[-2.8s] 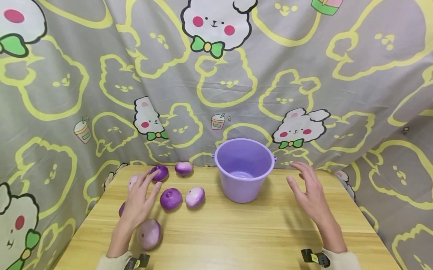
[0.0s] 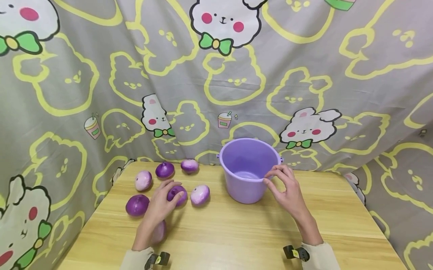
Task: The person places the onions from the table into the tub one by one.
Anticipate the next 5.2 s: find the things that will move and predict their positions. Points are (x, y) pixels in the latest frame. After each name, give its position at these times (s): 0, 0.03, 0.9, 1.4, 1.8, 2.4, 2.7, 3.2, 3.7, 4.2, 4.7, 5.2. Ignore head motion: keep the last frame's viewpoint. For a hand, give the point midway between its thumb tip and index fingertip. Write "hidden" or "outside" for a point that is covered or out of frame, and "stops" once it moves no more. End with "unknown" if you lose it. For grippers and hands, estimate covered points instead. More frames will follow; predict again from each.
purple plastic bucket: (250, 170) (250, 170) (251, 177) (252, 183) (253, 185) (253, 189) (252, 191) (247, 194) (243, 195) stops
dark purple onion: (177, 196) (177, 196) (178, 195) (177, 195) (177, 195) (177, 196) (178, 196) (178, 195) (177, 194) (175, 190) (173, 187) (172, 185)
right hand: (266, 181) (266, 181) (271, 192) (275, 199) (275, 202) (277, 207) (277, 210) (271, 214) (267, 217) stops

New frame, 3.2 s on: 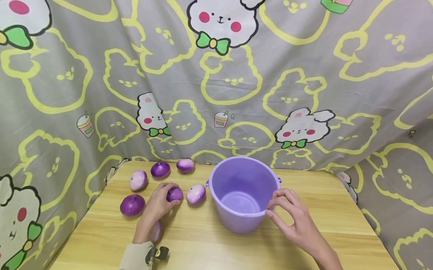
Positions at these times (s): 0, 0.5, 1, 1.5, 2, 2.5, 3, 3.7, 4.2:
dark purple onion: (174, 195) (173, 193) (171, 190) (169, 187) (168, 184) (168, 183) (168, 181) stops
left hand: (177, 195) (176, 193) (174, 190) (172, 187) (171, 185) (171, 183) (171, 182) (171, 180) (171, 179)

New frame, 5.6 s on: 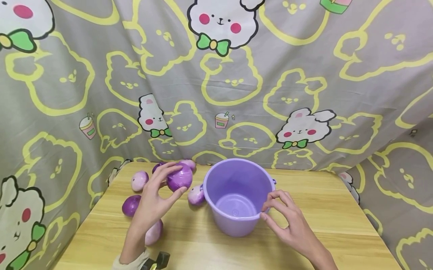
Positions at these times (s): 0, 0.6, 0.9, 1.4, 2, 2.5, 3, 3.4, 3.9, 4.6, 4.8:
dark purple onion: (179, 178) (187, 176) (191, 175) (198, 175) (206, 175) (212, 176) (218, 176) (221, 179) (226, 180) stops
left hand: (184, 179) (190, 178) (193, 178) (200, 179) (207, 179) (215, 180) (222, 180) (226, 182) (231, 185) (234, 186) (235, 186)

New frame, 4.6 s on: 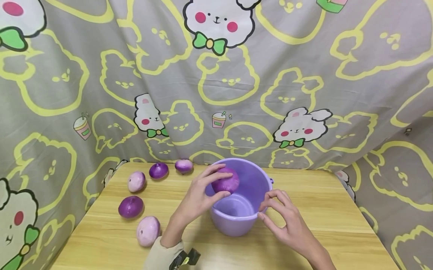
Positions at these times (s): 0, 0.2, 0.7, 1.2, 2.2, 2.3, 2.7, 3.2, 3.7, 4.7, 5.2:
dark purple onion: (225, 181) (226, 181) (227, 182) (235, 205) stops
left hand: (231, 186) (232, 186) (234, 188) (233, 190) (223, 186) (221, 187) (214, 187) (202, 185) (196, 179) (192, 176) (191, 177)

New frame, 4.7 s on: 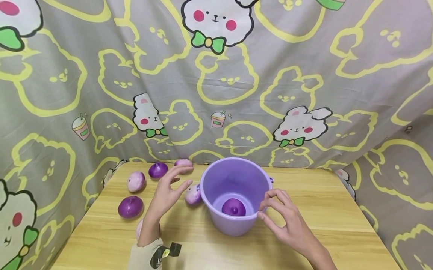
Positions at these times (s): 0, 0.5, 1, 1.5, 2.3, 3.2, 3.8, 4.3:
left hand: (191, 176) (191, 177) (191, 180) (192, 183) (196, 188) (200, 193) (200, 193) (197, 191)

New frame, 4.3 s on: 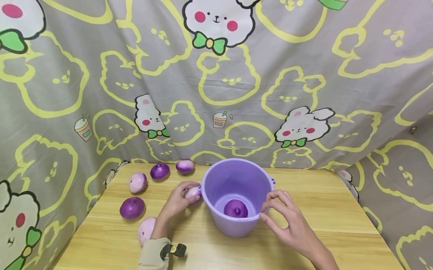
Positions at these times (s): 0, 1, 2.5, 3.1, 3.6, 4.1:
pale purple and white onion: (194, 194) (188, 187) (182, 178) (182, 176) (183, 174) (187, 174)
left hand: (199, 192) (193, 186) (188, 178) (188, 177) (189, 176) (193, 176)

